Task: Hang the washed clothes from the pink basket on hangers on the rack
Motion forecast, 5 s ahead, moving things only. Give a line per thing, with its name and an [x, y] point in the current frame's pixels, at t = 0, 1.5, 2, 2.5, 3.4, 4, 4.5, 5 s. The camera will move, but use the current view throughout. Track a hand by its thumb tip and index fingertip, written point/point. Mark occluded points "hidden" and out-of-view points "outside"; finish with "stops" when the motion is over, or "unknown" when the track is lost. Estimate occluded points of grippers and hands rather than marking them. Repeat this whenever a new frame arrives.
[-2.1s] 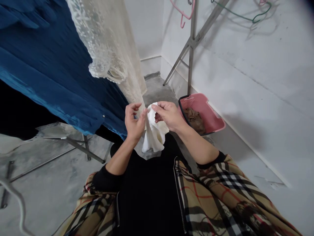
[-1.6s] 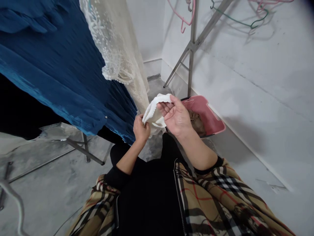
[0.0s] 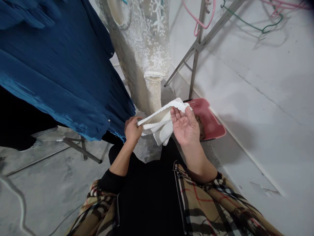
white knit top: [162, 121] [143, 152] [134, 137] [149, 137] [160, 140] [150, 140] [153, 133] [153, 135]
pale pink wire hanger: hidden hidden [213, 21] [195, 141] [171, 131] [172, 124] [154, 117] [151, 119]
left hand: [140, 124]/[142, 119] [143, 122]/[142, 126] [137, 115]/[140, 118] [150, 113]/[150, 111] [153, 125]/[159, 120] [145, 122]/[151, 116] [127, 122]/[129, 116] [126, 125]/[130, 119]

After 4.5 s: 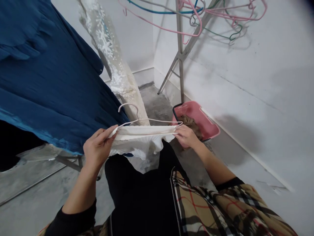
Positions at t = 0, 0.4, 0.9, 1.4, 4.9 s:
white knit top: [142, 140] [143, 141] [167, 138] [208, 117] [164, 54]
pale pink wire hanger: [142, 125] [138, 127] [154, 121] [197, 41] hidden
khaki collared shirt: [190, 125] [190, 125] hidden hidden [148, 150]
left hand: [115, 132]/[116, 126] [115, 135]/[118, 128] [126, 130]/[129, 122] [136, 133]/[138, 124] [139, 136]/[137, 138]
right hand: [174, 134]/[172, 134] [174, 136]/[176, 137] [203, 127]/[197, 129] [300, 52]/[275, 61] [170, 130]/[165, 133]

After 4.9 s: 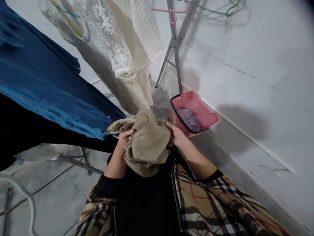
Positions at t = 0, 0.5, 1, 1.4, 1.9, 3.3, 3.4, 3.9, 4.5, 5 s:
khaki collared shirt: [145, 143] [164, 131] [158, 140] [159, 155] [160, 157] [159, 136] [156, 135] [142, 142] [139, 147] [142, 141]
left hand: [134, 129]/[132, 132] [115, 140]/[124, 135] [119, 153]/[123, 154] [160, 171]/[161, 179] [157, 173]/[158, 179] [149, 122]/[152, 119] [143, 119]/[146, 117] [134, 120]/[138, 130] [134, 124]/[142, 130] [130, 117]/[137, 117]
right hand: [166, 121]/[162, 125] [211, 92]/[205, 90] [194, 118]/[190, 118] [169, 142]/[168, 140] [158, 138]/[157, 141] [160, 87]/[162, 87] [162, 85]/[163, 87] [178, 22]/[182, 22] outside [218, 105]/[209, 108]

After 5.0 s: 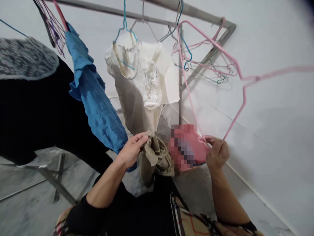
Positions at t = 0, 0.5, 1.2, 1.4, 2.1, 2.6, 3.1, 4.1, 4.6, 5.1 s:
khaki collared shirt: [156, 159] [159, 157] [165, 156] [165, 153] [155, 158] [155, 151] [157, 155] [159, 156] [158, 152] [170, 148]
pink wire hanger: [216, 82] [198, 162] [186, 152] [179, 145] [169, 141] [157, 137] [151, 142] [151, 141] [145, 136] [168, 134]
left hand: [152, 137]/[154, 137] [155, 134]/[155, 133] [162, 150]/[165, 148] [158, 146]/[160, 145] [146, 143]/[148, 139] [137, 142]/[137, 138] [139, 145]/[141, 139] [138, 148]/[139, 143] [135, 141]/[134, 136] [156, 135]/[157, 132]
right hand: [218, 140]/[210, 142] [201, 165]/[196, 170] [175, 151]/[173, 155] [186, 148]/[186, 146] [177, 149]/[174, 148] [189, 145]/[188, 143] [186, 147]/[185, 145] [192, 142]/[193, 139] [196, 156]/[190, 153] [194, 139]/[188, 139]

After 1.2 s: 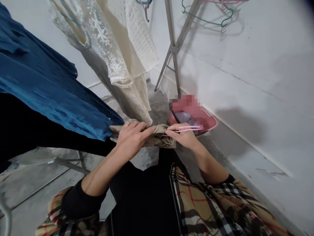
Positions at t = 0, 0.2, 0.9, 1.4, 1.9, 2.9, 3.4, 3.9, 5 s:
khaki collared shirt: [155, 138] [154, 135] [147, 140] [145, 134] [146, 138] [148, 138] [147, 134] [153, 130] [214, 128]
pink wire hanger: [177, 130] [168, 124] [157, 120] [144, 118] [135, 125] [135, 125] [130, 120] [144, 115] [199, 57]
left hand: [150, 132]/[154, 129] [144, 128]/[148, 126] [129, 128]/[132, 123] [120, 128]/[120, 124] [121, 132]/[123, 125] [122, 135]/[124, 128] [117, 128]/[117, 123] [132, 119]/[135, 114] [136, 63]/[142, 45]
right hand: [165, 131]/[165, 134] [177, 125]/[179, 122] [172, 126]/[169, 125] [185, 119]/[183, 118] [180, 123]/[179, 121] [185, 116]/[186, 112] [188, 132]/[182, 129] [182, 114]/[177, 115] outside/[313, 57]

